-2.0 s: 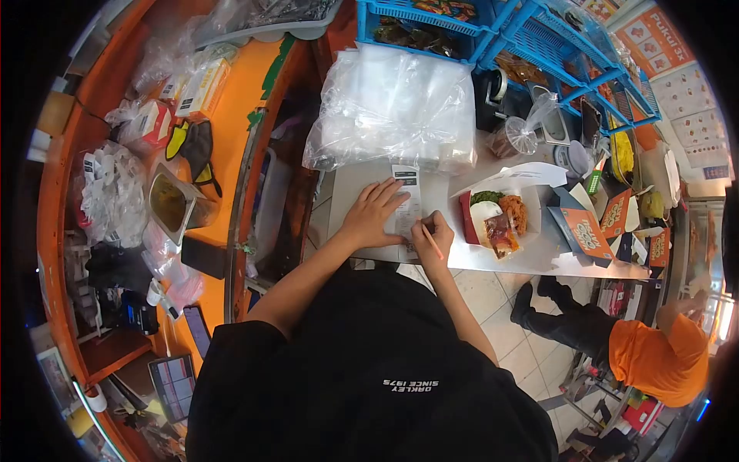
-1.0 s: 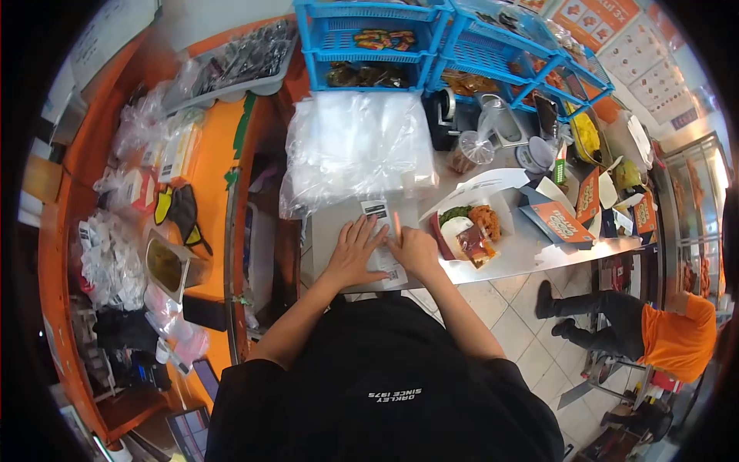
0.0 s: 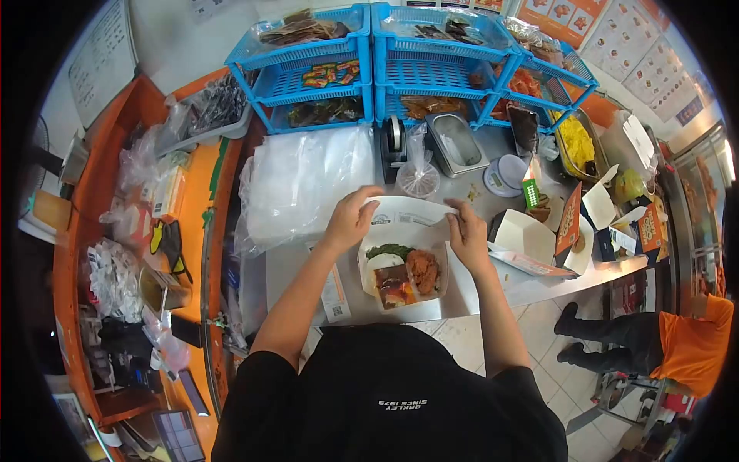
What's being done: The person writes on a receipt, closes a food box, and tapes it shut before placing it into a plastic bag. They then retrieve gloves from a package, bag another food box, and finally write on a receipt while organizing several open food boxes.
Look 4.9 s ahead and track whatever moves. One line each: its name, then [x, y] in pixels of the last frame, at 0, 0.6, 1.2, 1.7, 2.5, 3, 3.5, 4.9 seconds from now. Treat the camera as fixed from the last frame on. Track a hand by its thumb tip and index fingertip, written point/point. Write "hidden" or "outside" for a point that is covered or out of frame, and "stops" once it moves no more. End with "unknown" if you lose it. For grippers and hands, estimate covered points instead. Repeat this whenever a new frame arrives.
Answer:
cream and red Paman food box: [404, 271] [401, 271] [397, 270] [397, 274] [398, 275] [401, 273] [399, 271] [386, 264]
left hand: [374, 198]/[378, 190] [375, 218]/[380, 212] [382, 233]/[387, 227] [370, 269]/[348, 251] [373, 280]/[368, 250] [370, 294]/[381, 280] [380, 289]/[382, 279] [393, 289]/[390, 283]
right hand: [450, 215]/[450, 205] [434, 250]/[453, 225] [410, 286]/[412, 272] [428, 275]/[449, 263] [418, 304]/[437, 269] [424, 301]/[434, 272] [426, 289]/[429, 277] [397, 165]/[397, 170]

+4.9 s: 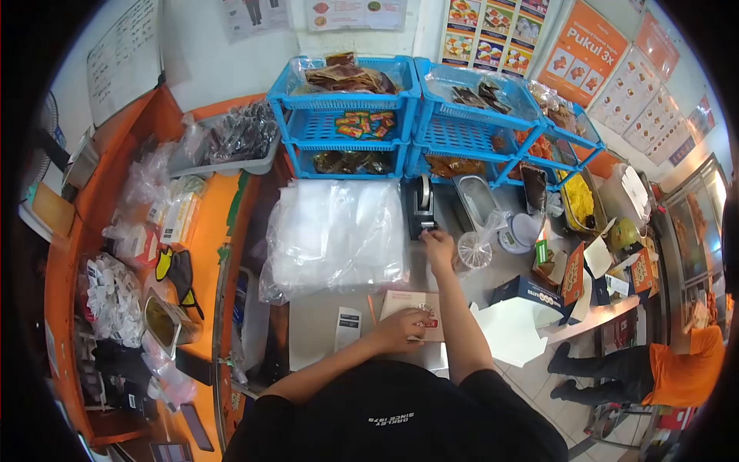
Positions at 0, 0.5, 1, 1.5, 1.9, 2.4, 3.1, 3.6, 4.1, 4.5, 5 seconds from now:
white paper receipt: [348, 330] [348, 330] [348, 330] [348, 330] [348, 330] [347, 341] [353, 345] [350, 337] [335, 321] [336, 320] [337, 310]
cream and red Paman food box: [412, 316] [426, 318] [427, 320] [428, 321] [429, 323] [424, 328] stops
left hand: [422, 341]/[419, 335] [425, 339]/[425, 334] [424, 339]/[431, 330] [422, 339]/[434, 331] [417, 333]/[421, 317] [353, 333]/[344, 308] [360, 321]/[363, 318] [352, 315]/[354, 312] [333, 315]/[334, 314] [334, 313]/[335, 311] [335, 301]/[335, 296]
right hand: [426, 224]/[425, 228] [460, 324]/[460, 312] [433, 341]/[468, 325] [435, 340]/[471, 325] [429, 344]/[432, 331] [445, 343]/[468, 319] [483, 336]/[463, 337] [434, 257]/[437, 271] [426, 210]/[423, 215] [425, 211]/[425, 218] [417, 240]/[422, 241]

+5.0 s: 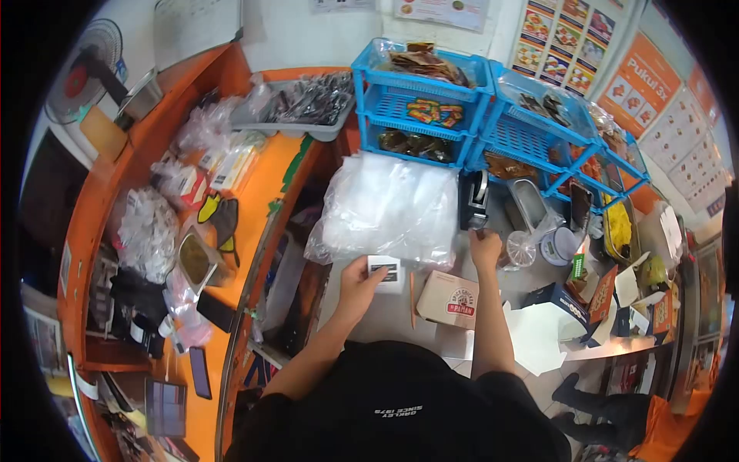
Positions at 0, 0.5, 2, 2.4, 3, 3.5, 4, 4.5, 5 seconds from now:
white paper receipt: [386, 274] [409, 279] [465, 304] [461, 305] [462, 302] [438, 307] [441, 307] [455, 291] [451, 301]
cream and red Paman food box: [451, 301] [451, 301] [451, 301] [451, 301] [451, 301] [451, 301] [451, 301] [450, 308] [441, 314]
left hand: [385, 266]/[386, 261] [411, 273]/[413, 264] [433, 297]/[436, 280] [423, 284]/[426, 271] [459, 335]/[479, 306] [434, 345]/[465, 309] [440, 345]/[471, 312] [435, 330]/[481, 299] [434, 336]/[479, 328]
right hand: [467, 229]/[472, 231] [411, 281]/[436, 248] [486, 310]/[505, 289] [490, 310]/[505, 290] [491, 308]/[505, 290] [478, 205]/[480, 208] [479, 226]/[480, 230] [489, 299]/[486, 314] [501, 295]/[499, 294]

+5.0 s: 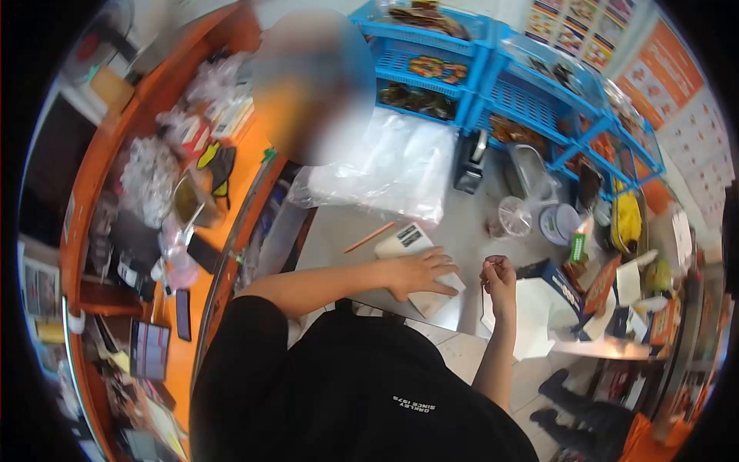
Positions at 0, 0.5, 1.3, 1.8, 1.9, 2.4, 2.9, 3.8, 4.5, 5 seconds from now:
white paper receipt: [427, 256] hidden hidden hidden hidden [441, 265] stops
clear plastic bag: hidden hidden hidden hidden hidden hidden [369, 158] [364, 113] [273, 166] [305, 156]
left hand: [408, 295]/[457, 293] [325, 278]/[325, 266] [165, 348]/[157, 358] [167, 334]/[155, 345] [167, 334]/[155, 344] [178, 299]/[163, 307] [359, 192]/[355, 173] [337, 86]/[349, 84] [249, 148]/[258, 136] [267, 146]/[284, 134]
right hand: [486, 261]/[485, 260] [391, 230]/[398, 250] [205, 313]/[197, 304] [205, 303]/[203, 294] [210, 300]/[207, 290] [382, 148]/[386, 152] [381, 166]/[390, 166] [414, 139]/[423, 124] [385, 211]/[384, 205] [461, 188]/[466, 170]

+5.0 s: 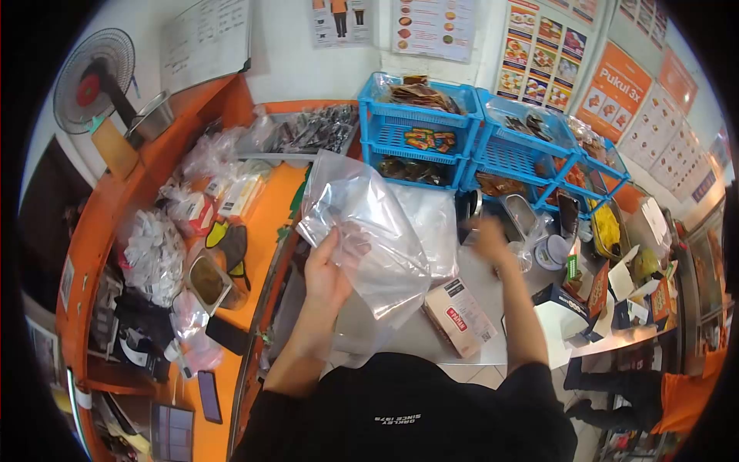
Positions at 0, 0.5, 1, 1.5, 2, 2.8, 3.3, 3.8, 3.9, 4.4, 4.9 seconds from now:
white paper receipt: [470, 310] [470, 310] [470, 310] [470, 310] [470, 310] [470, 310] [503, 302] stops
cream and red Paman food box: [460, 318] [460, 318] [460, 318] [460, 318] [460, 318] [460, 318] [490, 307] stops
clear plastic bag: [365, 237] [361, 259] [360, 275] [366, 308] [369, 277] [385, 291] [395, 296] [386, 302] [383, 301] [400, 309] [402, 305]
left hand: [328, 228]/[341, 217] [307, 240]/[314, 234] [314, 260]/[296, 256] [369, 308]/[351, 315] [279, 280]/[271, 274] [358, 275]/[358, 266] [363, 279]/[371, 281] [341, 286]/[342, 282] [345, 285]/[340, 277] [366, 319]/[373, 288] [376, 318]/[379, 296]
right hand: [474, 244]/[474, 228] [461, 292]/[421, 259] [407, 287]/[408, 269] [382, 287]/[385, 282] [491, 268]/[485, 256] [456, 267]/[469, 252] [446, 293]/[467, 271] [431, 310]/[435, 297] [403, 310]/[404, 304] [431, 314]/[430, 287] [391, 313]/[390, 297]

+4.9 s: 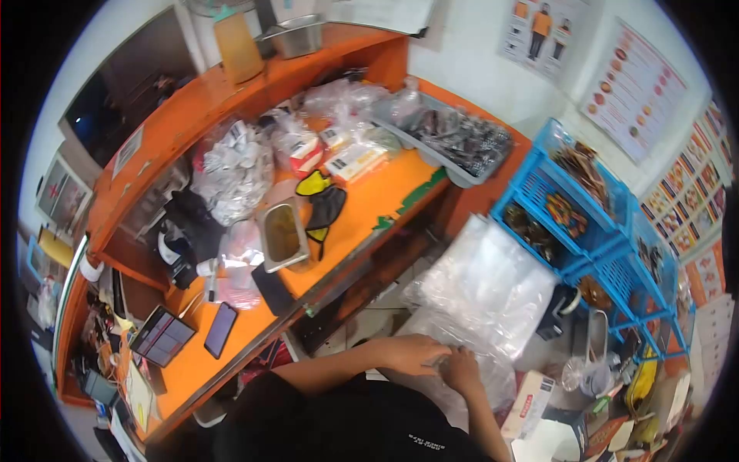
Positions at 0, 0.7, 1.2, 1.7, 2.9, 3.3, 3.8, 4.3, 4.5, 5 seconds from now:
clear plastic bag: [462, 370] [404, 310] hidden hidden hidden hidden hidden hidden hidden hidden
sleeve of clear plastic cups: [341, 98] [341, 98] [341, 98] [345, 103] [298, 115] [328, 104] [293, 112] [302, 106] stops
red plastic packet: hidden [338, 114] [338, 114] [338, 114] [338, 114] [338, 114] [338, 114] [346, 110] [346, 111] [299, 103]
left hand: [435, 372]/[449, 351] [155, 132]/[151, 135] [156, 141]/[154, 147] [157, 138]/[156, 142] [156, 142]/[155, 145] [155, 140]/[155, 144] [155, 141]/[155, 145] [155, 141]/[154, 145] [155, 140]/[155, 144] [183, 134]/[181, 134]
right hand: [442, 362]/[451, 346] [346, 189]/[351, 186] [337, 135]/[343, 125] [359, 85]/[377, 84] [280, 92]/[282, 81] [338, 81]/[349, 77] [281, 87]/[284, 77] [335, 115]/[354, 106] [337, 118]/[349, 107] [312, 124]/[310, 114]

